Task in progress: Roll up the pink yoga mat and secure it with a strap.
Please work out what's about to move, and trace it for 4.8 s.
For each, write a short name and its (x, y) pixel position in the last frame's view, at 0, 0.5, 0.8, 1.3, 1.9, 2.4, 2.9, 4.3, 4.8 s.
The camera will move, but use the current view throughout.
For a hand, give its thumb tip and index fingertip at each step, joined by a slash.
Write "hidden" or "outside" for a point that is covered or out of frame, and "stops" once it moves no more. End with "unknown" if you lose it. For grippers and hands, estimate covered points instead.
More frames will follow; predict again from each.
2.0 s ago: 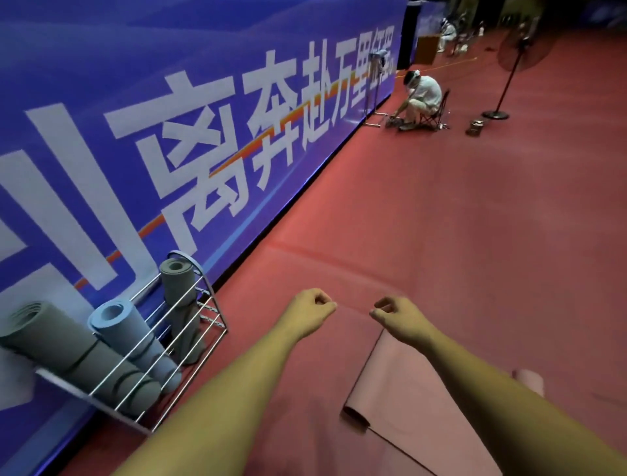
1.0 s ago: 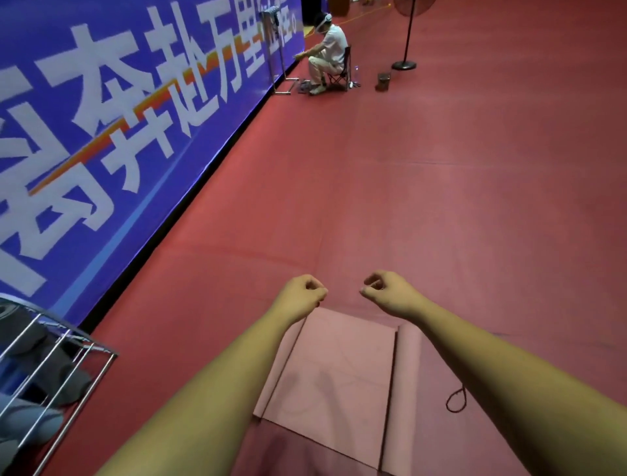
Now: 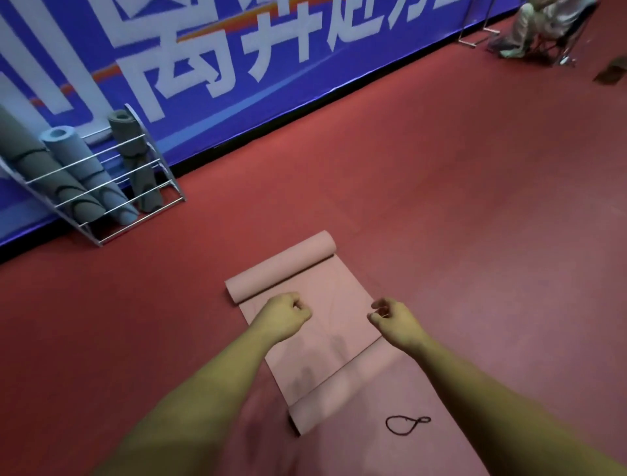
pink yoga mat: (313, 329) (313, 329) (313, 329) (319, 316) (320, 318) (316, 328) (320, 342) (323, 348) (323, 349)
left hand: (305, 311)/(304, 315) (311, 347)/(310, 350) (309, 376)/(307, 375) (317, 414)/(304, 393) (316, 420)/(309, 408) (310, 459)/(303, 432) outside/(320, 455) (330, 469)/(327, 463) outside
right hand: (370, 316)/(373, 310) (355, 332)/(353, 325) (336, 363)/(336, 348) (338, 408)/(327, 380) (338, 407)/(332, 385) (356, 425)/(352, 404) (369, 453)/(365, 434) (379, 441)/(379, 441) (384, 447)/(379, 440)

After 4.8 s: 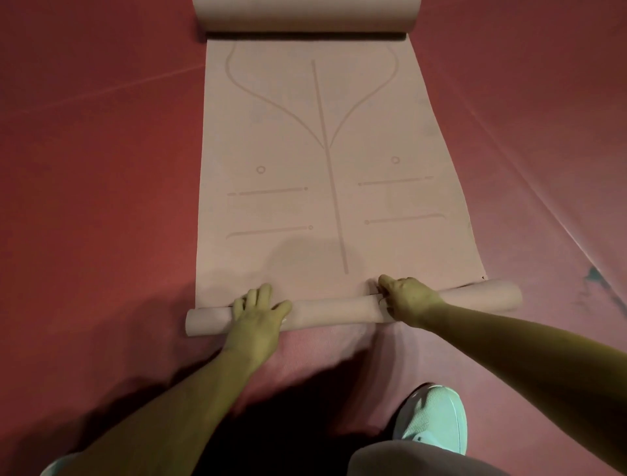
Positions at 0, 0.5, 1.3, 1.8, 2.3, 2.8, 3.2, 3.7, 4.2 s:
pink yoga mat: (331, 172) (331, 168) (328, 155) (326, 140) (323, 130) (325, 165) (326, 185) (326, 171) (327, 160)
left hand: (272, 332)/(277, 321) (278, 305)/(279, 294) (268, 279)/(271, 269) (266, 286)/(266, 257) (276, 262)/(270, 228) (259, 298)/(268, 272) (242, 328)/(249, 300) (259, 324)/(263, 291) (275, 326)/(262, 260)
right hand: (391, 305)/(385, 292) (376, 315)/(394, 299) (380, 286)/(391, 277) (381, 261)/(376, 242) (364, 258)/(367, 214) (376, 298)/(375, 273) (366, 307)/(365, 281) (360, 305)/(374, 283) (363, 269)/(362, 248)

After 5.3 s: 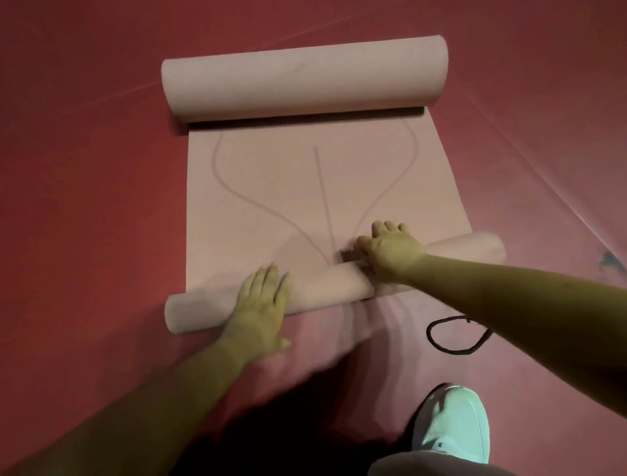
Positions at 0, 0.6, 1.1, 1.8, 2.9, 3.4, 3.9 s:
pink yoga mat: (321, 186) (318, 168) (327, 218) (322, 200) (321, 228) (328, 243) (336, 260)
left hand: (290, 349)/(283, 277) (267, 286)/(281, 234) (282, 368)/(302, 302) (287, 328)/(274, 263) unknown
right hand: (360, 260)/(361, 243) (351, 283)/(350, 223) (377, 332)/(382, 286) (345, 259)/(360, 241) (362, 258)/(352, 231) unknown

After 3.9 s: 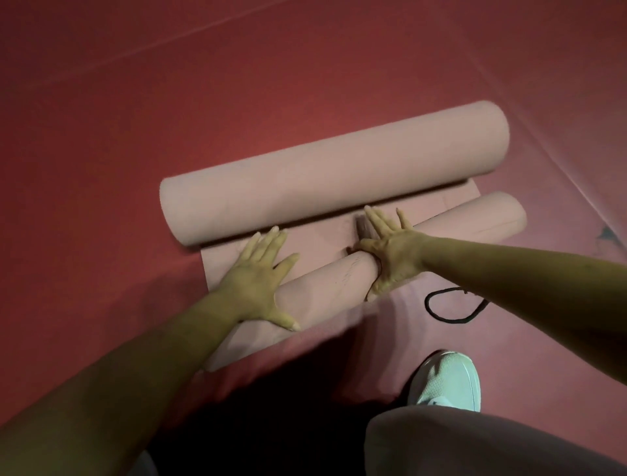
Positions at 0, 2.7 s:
left hand: (300, 322)/(295, 247) (310, 323)/(296, 264)
right hand: (371, 303)/(353, 246) (362, 273)/(351, 232)

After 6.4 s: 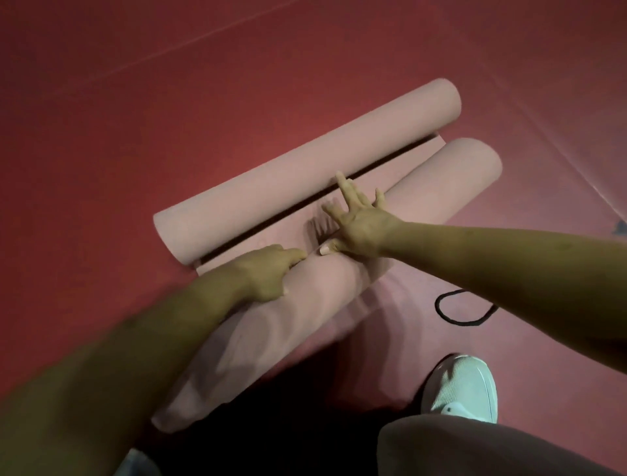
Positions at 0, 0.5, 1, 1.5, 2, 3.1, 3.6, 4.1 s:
pink yoga mat: (323, 245) (326, 250) (328, 255) (326, 236) (330, 274) (304, 230) (298, 217) (314, 216)

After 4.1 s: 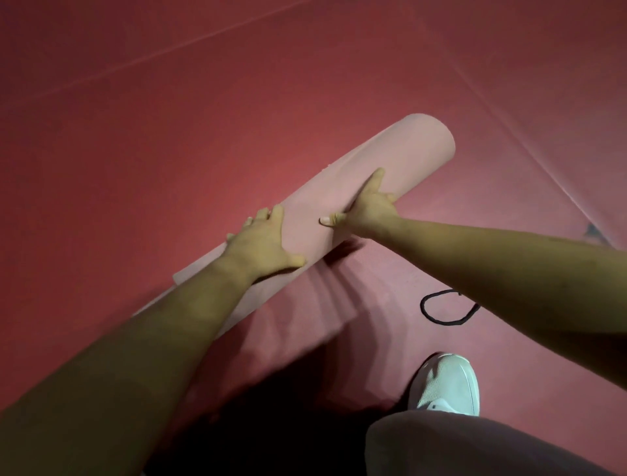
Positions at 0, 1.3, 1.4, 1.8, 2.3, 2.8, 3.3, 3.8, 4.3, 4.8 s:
pink yoga mat: (304, 221) outside outside hidden hidden hidden hidden hidden hidden hidden
right hand: (321, 223)/(384, 168) outside unknown

